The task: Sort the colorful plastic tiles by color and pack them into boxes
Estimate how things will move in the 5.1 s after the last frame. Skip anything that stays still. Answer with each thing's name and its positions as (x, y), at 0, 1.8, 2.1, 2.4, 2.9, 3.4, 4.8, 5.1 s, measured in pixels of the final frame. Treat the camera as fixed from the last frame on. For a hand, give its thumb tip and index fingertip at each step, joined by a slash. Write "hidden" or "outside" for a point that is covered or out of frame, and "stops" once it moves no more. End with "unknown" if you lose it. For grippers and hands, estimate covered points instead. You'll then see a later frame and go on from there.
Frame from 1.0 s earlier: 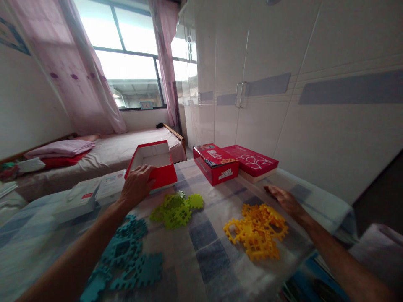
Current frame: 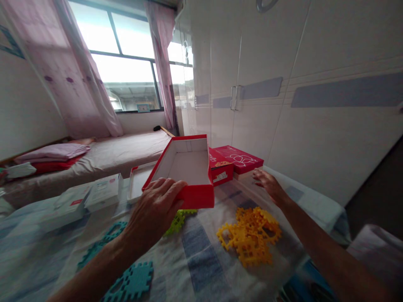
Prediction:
red shoebox with white interior: (183, 171) (285, 208) (293, 219) stops
bunch of yellow plastic tiles: (251, 243) (251, 243) (251, 243) (251, 243) (238, 238) (225, 235) (280, 176) hidden
left hand: (184, 197)/(186, 188) (211, 245)/(219, 236) (213, 246)/(219, 236) (224, 256)/(224, 233) (229, 280)/(224, 228) (226, 268)/(218, 223) (222, 263)/(218, 223) (222, 263)/(217, 223)
right hand: (255, 172)/(252, 171) (322, 191)/(324, 194) (333, 191)/(337, 184) (265, 231)/(266, 205) (231, 223)/(241, 204) (226, 223)/(227, 209) (276, 170)/(278, 166) (244, 200)/(243, 183)

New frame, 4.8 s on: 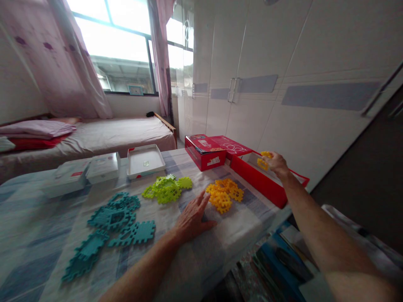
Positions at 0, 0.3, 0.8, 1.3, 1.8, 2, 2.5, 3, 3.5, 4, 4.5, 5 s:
bunch of yellow plastic tiles: (264, 160) hidden hidden hidden hidden (269, 176) stops
bunch of yellow plastic tiles: (230, 190) (230, 190) (215, 190) (225, 181) (262, 151) (265, 161) hidden hidden hidden hidden hidden hidden
bunch of yellow plastic tiles: (219, 198) (219, 198) (219, 198) (219, 198) (219, 198) (219, 198) (214, 189) (210, 190) (232, 174) hidden hidden hidden
left hand: (212, 223)/(210, 195) (212, 223)/(210, 195) (211, 221)/(209, 195) (211, 221)/(210, 197) (211, 221)/(210, 197) (210, 220)/(210, 198) (210, 219)/(208, 196) (208, 216)/(207, 195) (208, 215)/(206, 195) (208, 217)/(206, 195) (209, 213)/(209, 195) (153, 173)/(155, 164)
right hand: (262, 156)/(264, 153) (233, 178)/(234, 165) (211, 199)/(212, 183) (223, 184)/(223, 180) (256, 151)/(259, 152) (260, 155)/(267, 152) (206, 196)/(210, 181) (206, 193)/(210, 187) (229, 162)/(232, 167) (248, 154)/(251, 152) (214, 181)/(211, 180) (213, 180)/(210, 182)

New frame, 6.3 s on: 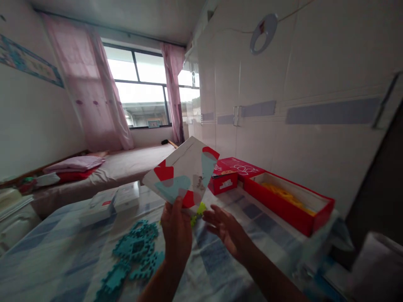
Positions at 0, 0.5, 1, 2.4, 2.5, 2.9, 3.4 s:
white shoebox lid with red and teal pattern: (184, 174) hidden hidden (286, 188) (288, 189) (262, 185) (262, 185)
left hand: (183, 198)/(183, 196) (240, 242)/(240, 234) (230, 253)/(237, 242) (229, 257)/(240, 248) (230, 257)/(240, 249) (232, 257)/(240, 246) (159, 218)/(164, 211)

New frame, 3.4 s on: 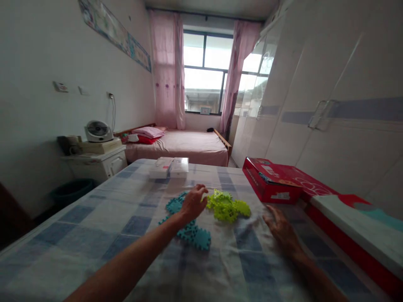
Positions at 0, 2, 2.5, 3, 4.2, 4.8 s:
small white box base: (179, 169) (283, 225) hidden hidden (318, 235) (323, 240)
small white printed box lid: (179, 164) (285, 216) hidden hidden (271, 264) (266, 256)
left hand: (205, 198)/(209, 193) (276, 267)/(268, 226) unknown

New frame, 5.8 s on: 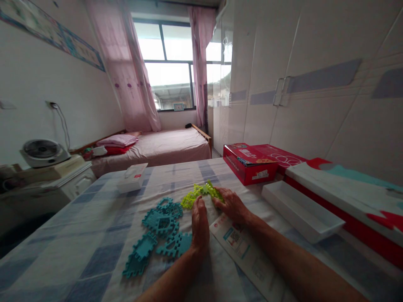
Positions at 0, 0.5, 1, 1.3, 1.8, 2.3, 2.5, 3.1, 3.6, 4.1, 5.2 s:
bunch of lime green plastic tiles: (210, 192) (210, 193) (209, 195) (209, 196) (265, 174) (283, 196) (292, 207) stops
left hand: (200, 201)/(203, 195) (205, 202)/(212, 196) (205, 201)/(210, 196) (206, 200)/(213, 197) (205, 202)/(211, 198) (204, 202)/(209, 198) (196, 202)/(203, 204) (195, 201)/(202, 202) (197, 202)/(201, 198) (198, 201)/(202, 197) (199, 201)/(205, 198)
right hand: (213, 200)/(212, 189) (219, 200)/(214, 188) (217, 201)/(212, 189) (215, 203)/(212, 194) (265, 180)/(262, 172) (257, 189)/(256, 176) (210, 195)/(208, 179) (200, 196)/(201, 190) (206, 205)/(202, 186) (206, 198)/(203, 191) (272, 193)/(271, 179)

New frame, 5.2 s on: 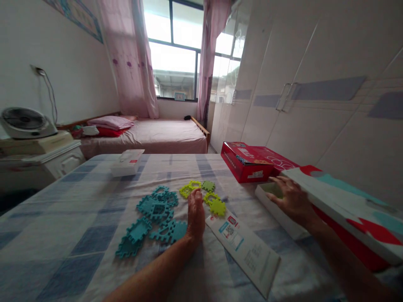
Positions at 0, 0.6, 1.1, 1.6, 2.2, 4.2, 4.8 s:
bunch of lime green plastic tiles: (207, 196) (207, 195) (200, 187) (191, 184) (191, 184) (286, 196) (280, 195)
left hand: (197, 192)/(201, 190) (196, 192)/(200, 190) (194, 193)/(195, 189) (190, 194)/(186, 189) (189, 194)/(186, 189) unknown
right hand: (266, 192)/(266, 179) (212, 208)/(215, 197) (208, 186)/(210, 183) (196, 184)/(196, 183) (191, 181)/(192, 180) (289, 199)/(285, 192) (291, 210)/(288, 201)

